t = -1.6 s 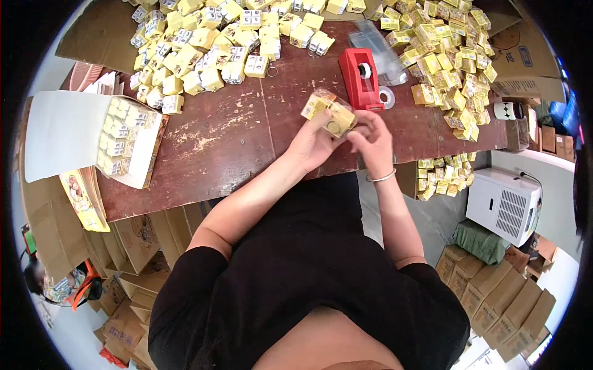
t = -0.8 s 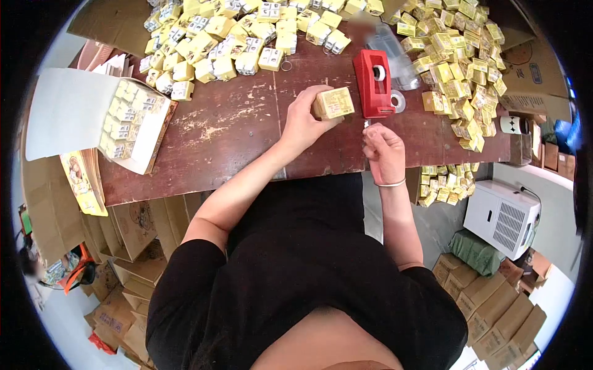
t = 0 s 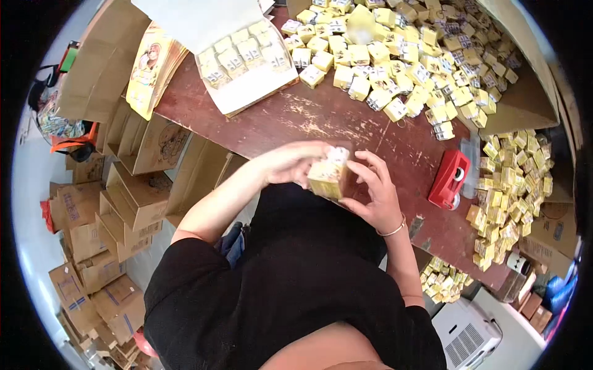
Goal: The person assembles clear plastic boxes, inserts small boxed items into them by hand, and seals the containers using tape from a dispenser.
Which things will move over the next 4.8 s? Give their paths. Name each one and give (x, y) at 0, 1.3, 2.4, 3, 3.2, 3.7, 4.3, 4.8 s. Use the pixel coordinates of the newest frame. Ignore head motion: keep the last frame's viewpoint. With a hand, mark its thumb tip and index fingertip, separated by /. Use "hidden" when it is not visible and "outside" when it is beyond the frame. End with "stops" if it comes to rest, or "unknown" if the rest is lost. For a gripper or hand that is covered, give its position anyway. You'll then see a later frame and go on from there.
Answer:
clear box packed with yellow items: (329, 174) (256, 61) stops
clear plastic box: hidden (474, 149) (404, 163) (400, 170) (396, 194) (399, 204) (407, 212) (414, 217)
left hand: (323, 146)/(338, 151) (315, 87)/(299, 81) (397, 148)/(403, 138) (401, 174)/(398, 169) (408, 183)/(419, 164) (414, 183)/(419, 178) (419, 200)/(431, 193) (424, 202)/(433, 198)
right hand: (343, 199)/(350, 163) (476, 156)/(480, 154) (411, 175)/(405, 165) (389, 200)/(398, 163) (388, 200)/(388, 177) (387, 208)/(396, 183) (399, 208)/(411, 182) (405, 215)/(413, 189)

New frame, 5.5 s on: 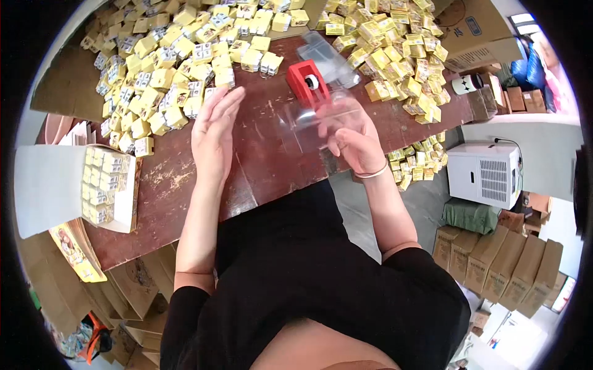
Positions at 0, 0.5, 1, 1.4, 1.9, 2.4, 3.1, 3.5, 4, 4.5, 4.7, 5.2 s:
clear plastic box: (320, 122) (255, 118) (236, 139) (224, 159) (227, 161) (225, 160) (219, 158) (206, 167) (207, 169) (229, 166) (237, 153) (248, 157)
small yellow printed box: hidden (426, 108) (376, 114) (293, 141) (261, 142) (238, 147) (224, 178) (214, 188) (209, 193) (230, 176) hidden hidden
yellow keychain cube with white keys: (271, 63) (271, 63) (271, 63) (271, 63) (271, 63) (271, 63) (270, 63) (265, 130) (266, 126) (241, 153) (244, 153) (253, 155)
left hand: (245, 119)/(240, 87) (250, 138)/(265, 125) (238, 155)/(248, 137) (232, 167)/(234, 149) (235, 176)/(231, 156) (232, 175)/(208, 151) (215, 174)/(214, 161) (194, 170)/(214, 160) (209, 177)/(212, 165) (243, 175)/(234, 153) (251, 169)/(236, 142) (245, 158)/(244, 140)
right hand: (331, 139)/(327, 109) (420, 108)/(430, 106) (368, 126)/(384, 104) (291, 153)/(309, 132) (276, 149)/(253, 129) (251, 157)/(233, 131) (262, 70)/(268, 56) (260, 134)/(256, 123) (261, 139)/(241, 120) (249, 152)/(216, 151) (258, 149)/(238, 142) (249, 154)/(258, 163)

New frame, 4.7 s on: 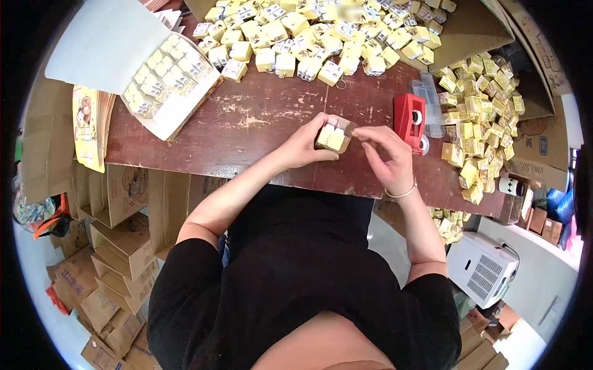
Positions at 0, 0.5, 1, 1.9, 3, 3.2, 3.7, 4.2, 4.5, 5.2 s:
clear plastic box: (334, 135) (340, 144) (358, 147) (385, 164) (401, 162) (393, 156) (389, 156) (385, 152) (397, 154) (382, 138)
small yellow printed box: hidden hidden hidden hidden hidden hidden hidden (375, 144) (393, 143) (384, 138)
yellow keychain cube with white keys: (332, 137) (337, 144) (356, 145) (381, 161) (396, 161) (390, 155) (386, 155) (389, 156) (396, 162) (368, 135)
left hand: (337, 156)/(338, 125) (340, 144)/(345, 128) (359, 147)/(369, 129) (385, 172)/(399, 159) (393, 174)/(411, 150) (384, 165)/(397, 144) (382, 162)/(398, 144) (384, 155)/(391, 148) (398, 151)/(405, 149) (377, 147)/(384, 124)
right hand: (367, 146)/(359, 129) (341, 141)/(342, 154) (336, 158)/(361, 125) (356, 168)/(385, 141) (412, 158)/(411, 157) (413, 172)/(408, 170) (389, 163)/(384, 159) (387, 165)/(399, 155) (416, 146)/(419, 143) (404, 166)/(401, 162)

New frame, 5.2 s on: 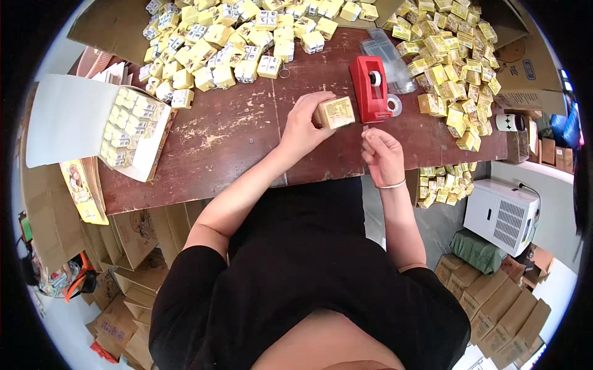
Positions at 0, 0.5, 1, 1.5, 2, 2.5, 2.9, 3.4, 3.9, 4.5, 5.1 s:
clear plastic box: (335, 113) (306, 123) (158, 170) (128, 146) stops
small yellow printed box: (337, 112) (306, 120) (165, 173) hidden hidden hidden hidden hidden hidden hidden hidden
yellow keychain cube with white keys: (323, 115) (224, 140) (144, 173) hidden hidden hidden hidden hidden hidden hidden hidden
clear plastic box: hidden hidden hidden hidden (384, 45) (311, 72) (298, 121) (289, 116) (299, 128) (316, 160) (322, 161)
left hand: (333, 124)/(331, 98) (312, 142)/(299, 117) (147, 174)/(136, 163) (143, 135)/(112, 155) (165, 125)/(128, 125) (286, 83)/(304, 86) (294, 134)/(298, 123) (274, 118)/(268, 97) (300, 133)/(291, 120) (315, 143)/(321, 129) (317, 141)/(325, 129)
right hand: (368, 134)/(364, 132) (308, 130)/(316, 104) (241, 188)/(218, 157) (401, 48)/(397, 50) (382, 54)/(387, 54) (339, 84)/(340, 81) (320, 140)/(304, 103) (298, 135)/(309, 104) (306, 137)/(316, 106) (307, 165)/(305, 135) (312, 171)/(309, 138)

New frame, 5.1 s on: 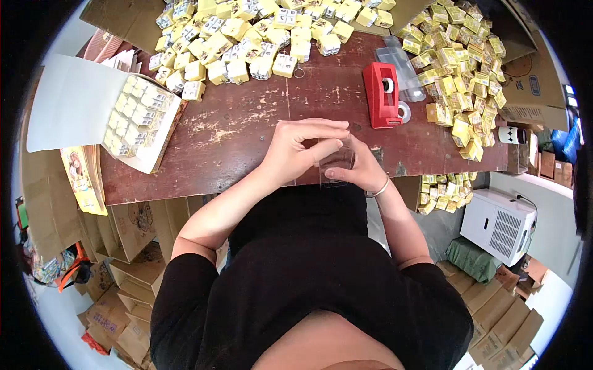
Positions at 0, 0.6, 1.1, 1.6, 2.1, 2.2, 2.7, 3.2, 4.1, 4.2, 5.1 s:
clear plastic box: (336, 163) (338, 167) (384, 106) (328, 111) (306, 113) (297, 115) (274, 124) (284, 129) (275, 129) (267, 130) (297, 130)
small yellow printed box: hidden hidden hidden (463, 126) (378, 133) (356, 137) (338, 134) (295, 121) (269, 155) (264, 155) (280, 167)
yellow keychain cube with white keys: (329, 43) (329, 43) (329, 43) (329, 43) (329, 43) (329, 43) (329, 43) (329, 43) (326, 48) (326, 69) (328, 168)
left hand: (335, 143)/(343, 132) (337, 151)/(338, 139) (309, 105)/(305, 68) (333, 126)/(337, 109) (313, 134)/(318, 107) (304, 134)/(307, 111) (277, 141)/(280, 125) (286, 148)/(269, 119) (262, 139)/(276, 130) (254, 134)/(271, 129) (299, 152)/(285, 114)
right hand: (325, 172)/(323, 139) (330, 166)/(323, 141) (395, 136)/(401, 112) (452, 128)/(474, 118) (379, 140)/(388, 120) (354, 136)/(360, 122) (348, 146)/(331, 123) (309, 132)/(297, 104) (314, 49)/(327, 37) (321, 74)/(319, 62) (324, 181)/(325, 160)

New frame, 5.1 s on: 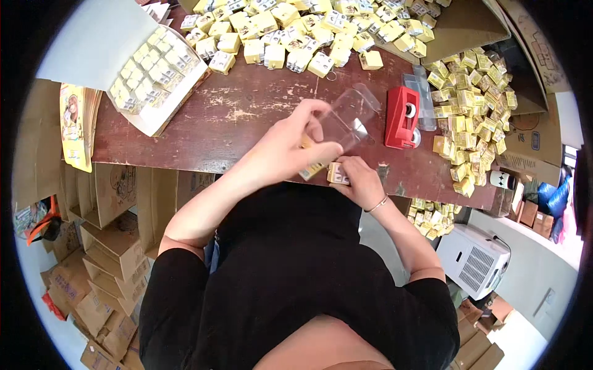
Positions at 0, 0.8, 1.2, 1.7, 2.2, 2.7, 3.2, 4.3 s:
clear plastic box: (337, 129) (349, 128) (352, 143) (344, 128) (341, 126) (341, 122) (342, 119) (341, 125)
small yellow printed box: (311, 161) (330, 139) (338, 148) hidden hidden hidden hidden hidden
yellow keychain cube with white keys: (339, 173) (416, 127) (364, 140) (339, 130) stops
left hand: (336, 151)/(327, 111) (346, 145)/(345, 126) (352, 156)/(357, 133) (346, 147)/(347, 119) (344, 144)/(339, 117) unknown
right hand: (333, 185)/(339, 165) (422, 139)/(421, 108) (383, 149)/(369, 125) (542, 263)/(492, 261) (536, 264)/(489, 257) (530, 273)/(489, 263) (525, 279)/(489, 268) (521, 259)/(486, 261)

